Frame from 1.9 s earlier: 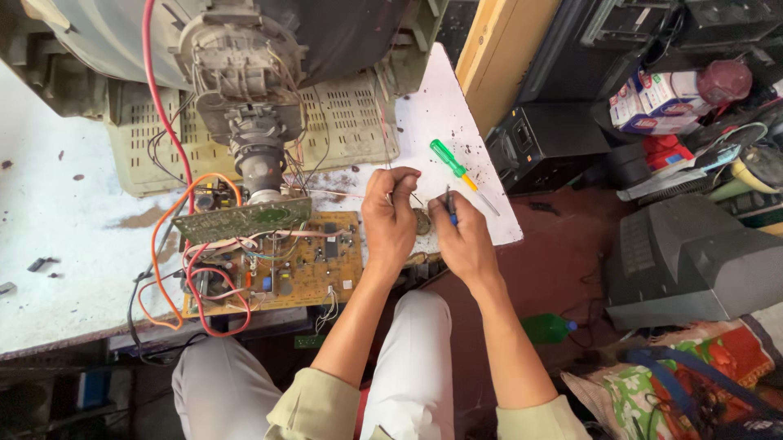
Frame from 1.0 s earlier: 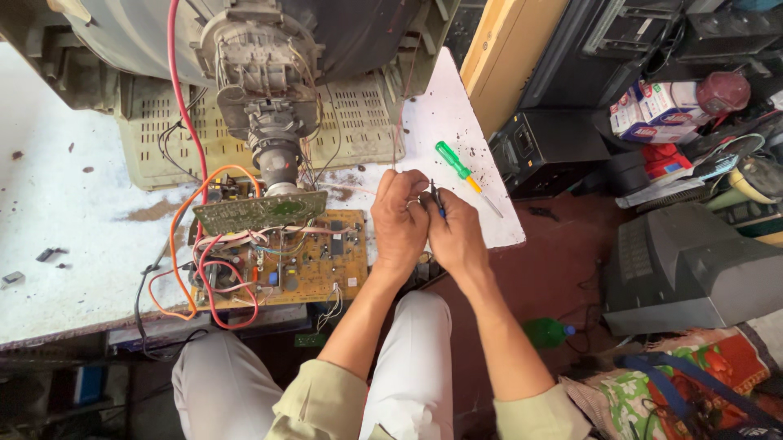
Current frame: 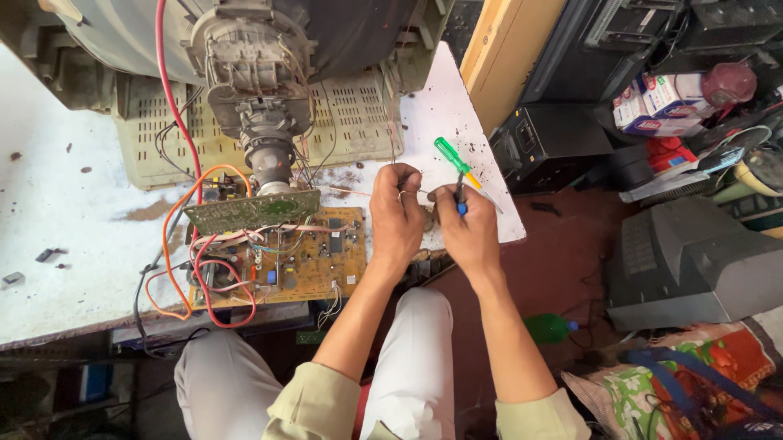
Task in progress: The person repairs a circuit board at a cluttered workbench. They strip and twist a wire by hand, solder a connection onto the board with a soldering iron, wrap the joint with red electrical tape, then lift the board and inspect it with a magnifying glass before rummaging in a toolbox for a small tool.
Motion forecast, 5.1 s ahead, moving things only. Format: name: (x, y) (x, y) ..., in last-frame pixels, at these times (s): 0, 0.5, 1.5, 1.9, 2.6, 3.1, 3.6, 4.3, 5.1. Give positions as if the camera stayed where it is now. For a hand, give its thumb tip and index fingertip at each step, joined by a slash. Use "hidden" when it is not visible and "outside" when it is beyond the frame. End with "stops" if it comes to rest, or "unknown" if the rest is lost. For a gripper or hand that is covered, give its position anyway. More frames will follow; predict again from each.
blue-handled wire cutters: (460, 199) (457, 212) (449, 204) (489, 210) (447, 203) (439, 202) (483, 203) (486, 215) (490, 228)
thin lead wires: (414, 191) (417, 181) (418, 197) (388, 192) (416, 177) (410, 194) (396, 175) (411, 174) (388, 173)
left hand: (414, 179)/(411, 175) (423, 183)/(424, 178) (422, 186)/(434, 180) (403, 175)/(404, 175) (425, 176)/(426, 176) (415, 184)/(424, 178) (409, 170)/(413, 169) (408, 172)/(402, 165) (384, 171)/(377, 164)
right hand: (440, 190)/(434, 199) (436, 199)/(433, 214) (436, 194)/(434, 215) (480, 196)/(472, 207) (431, 197)/(434, 206) (428, 193)/(428, 206) (469, 202)/(475, 210) (428, 177)/(424, 165) (432, 160)/(434, 154)

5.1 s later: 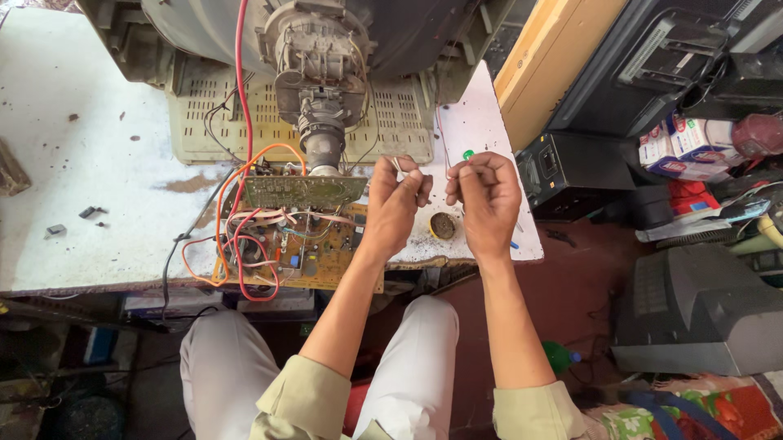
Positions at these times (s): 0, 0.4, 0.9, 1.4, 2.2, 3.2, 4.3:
thin lead wires: (422, 175) (435, 174) (435, 182) (439, 177) (446, 181) (446, 188) (452, 204)
left hand: (418, 173)/(412, 166) (432, 182)/(431, 169) (427, 180)/(420, 178) (420, 174)/(419, 180) (441, 181)/(445, 178) (442, 175)/(444, 179) (450, 197)/(444, 192)
right hand: (467, 168)/(470, 162) (455, 171)/(451, 163) (454, 177)/(447, 175) (461, 185)/(454, 177) (453, 191)/(451, 184) (454, 208)/(457, 196) (460, 206)/(448, 208)

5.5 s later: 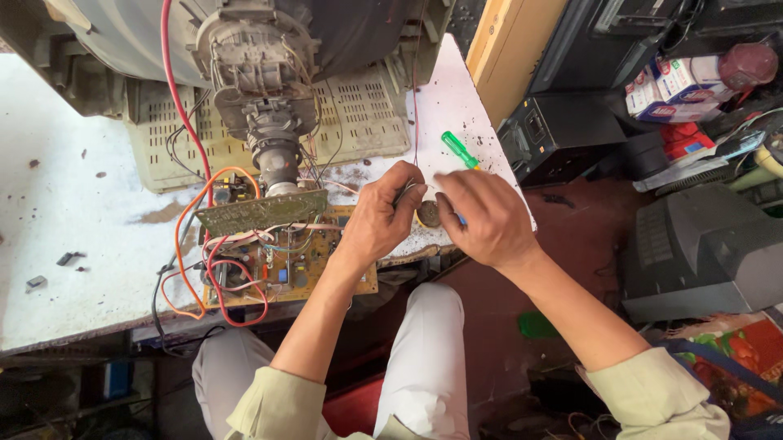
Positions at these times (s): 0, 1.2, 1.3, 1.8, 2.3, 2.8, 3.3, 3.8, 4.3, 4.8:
thin lead wires: (421, 186) (423, 195) (417, 191) (422, 189) (403, 176) (405, 179) (387, 162) (404, 170) (410, 171) (411, 173)
left hand: (422, 189)/(418, 183) (416, 198)/(416, 195) (416, 196)/(414, 194) (417, 193)/(415, 190) (394, 177)/(395, 176) (399, 184)/(399, 184) (364, 182)/(361, 177) (394, 182)/(397, 174) (404, 177)/(405, 174) (407, 179)/(413, 174)
right hand: (442, 197)/(441, 179) (438, 201)/(427, 205) (449, 195)/(444, 192) (440, 180)/(437, 202) (411, 201)/(419, 179) (413, 190)/(416, 181) (437, 173)/(433, 164) (417, 172)/(422, 158) (421, 179)/(420, 176) (421, 182)/(418, 182)

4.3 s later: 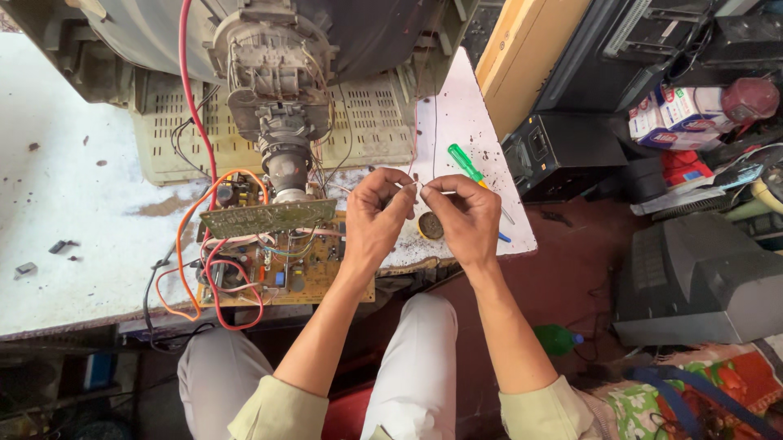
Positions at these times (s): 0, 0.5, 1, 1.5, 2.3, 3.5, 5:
thin lead wires: (417, 183) (418, 185) (419, 186) (419, 188) (426, 213) (412, 212) (424, 217)
left hand: (411, 189)/(412, 186) (413, 191)/(420, 186) (416, 191)/(420, 189) (417, 192)/(418, 191) (422, 218)/(420, 207) (414, 220)/(415, 210) (416, 226)/(416, 217)
right hand: (427, 192)/(427, 188) (428, 195)/(424, 195) (431, 195)/(425, 195) (424, 201)/(419, 196) (442, 211)/(439, 212) (433, 221)/(430, 207) (434, 229)/(430, 229)

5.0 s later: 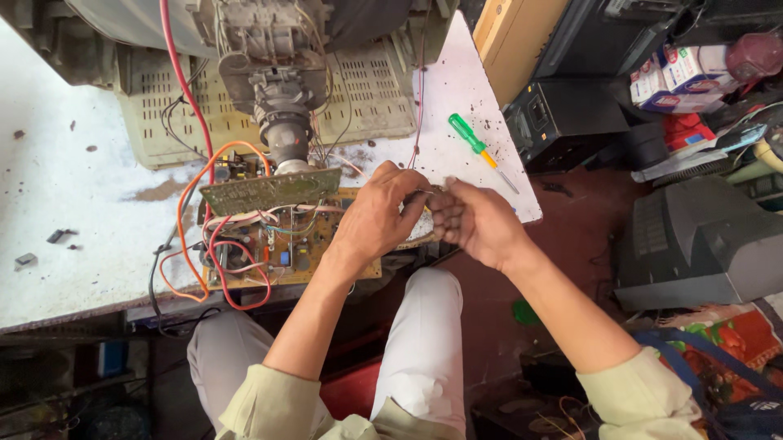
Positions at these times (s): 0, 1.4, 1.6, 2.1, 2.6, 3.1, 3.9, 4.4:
blue-handled wire cutters: hidden hidden (454, 217) (465, 206) (473, 198) (486, 197) (479, 173) (446, 193)
thin lead wires: (429, 188) (435, 193) (428, 192) (436, 181) (436, 182) (434, 177) (434, 174) (425, 167)
left hand: (423, 197)/(422, 188) (428, 204)/(424, 195) (425, 205)/(423, 192) (426, 193)/(435, 168) (430, 194)/(442, 166) (434, 185)/(436, 169) (438, 181)/(430, 170) (430, 171)/(429, 167)
right hand: (440, 200)/(436, 201) (446, 199)/(444, 200) (441, 206)/(447, 196) (458, 182)/(445, 190) (477, 225)/(494, 191) (454, 199)/(458, 182) (452, 172)/(450, 180) (428, 194)/(424, 203)

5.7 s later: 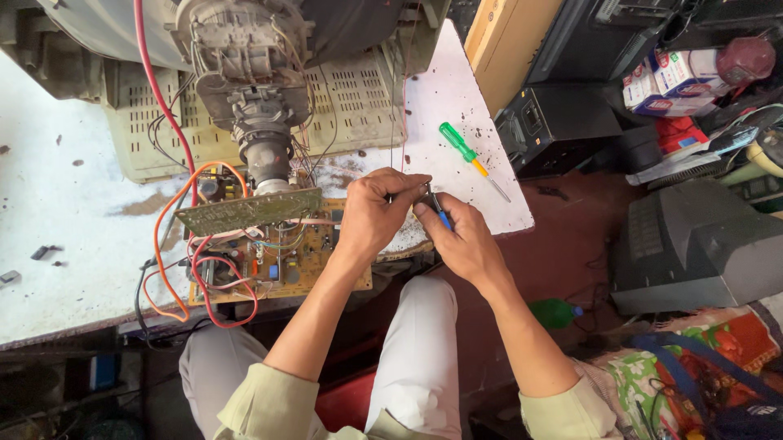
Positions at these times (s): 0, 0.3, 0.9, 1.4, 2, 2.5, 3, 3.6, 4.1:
blue-handled wire cutters: (438, 210) (437, 210) (473, 197) (488, 204) (488, 204) (488, 204) (488, 204) (488, 204) hidden
thin lead wires: (418, 185) (417, 183) (397, 175) (398, 183) (415, 191) (420, 192) (419, 190) (419, 187) (405, 174)
small round flux tin: (426, 210) (426, 210) (426, 210) (430, 208) (428, 209) (428, 209) (427, 207) (428, 207) (436, 198)
left hand: (417, 192)/(424, 175) (412, 194)/(424, 180) (406, 178)/(400, 169) (404, 186)/(402, 182) (419, 197)/(423, 192) (420, 197)/(422, 192) (418, 195)/(418, 190) (421, 191)/(417, 185) (405, 186)/(420, 172)
right hand: (420, 208)/(423, 215) (419, 206)/(422, 211) (467, 206)/(483, 181) (418, 216)/(443, 194) (414, 220)/(435, 199) (414, 219)/(433, 198) (412, 216)/(435, 198) (411, 216)/(435, 197) (423, 211)/(453, 185)

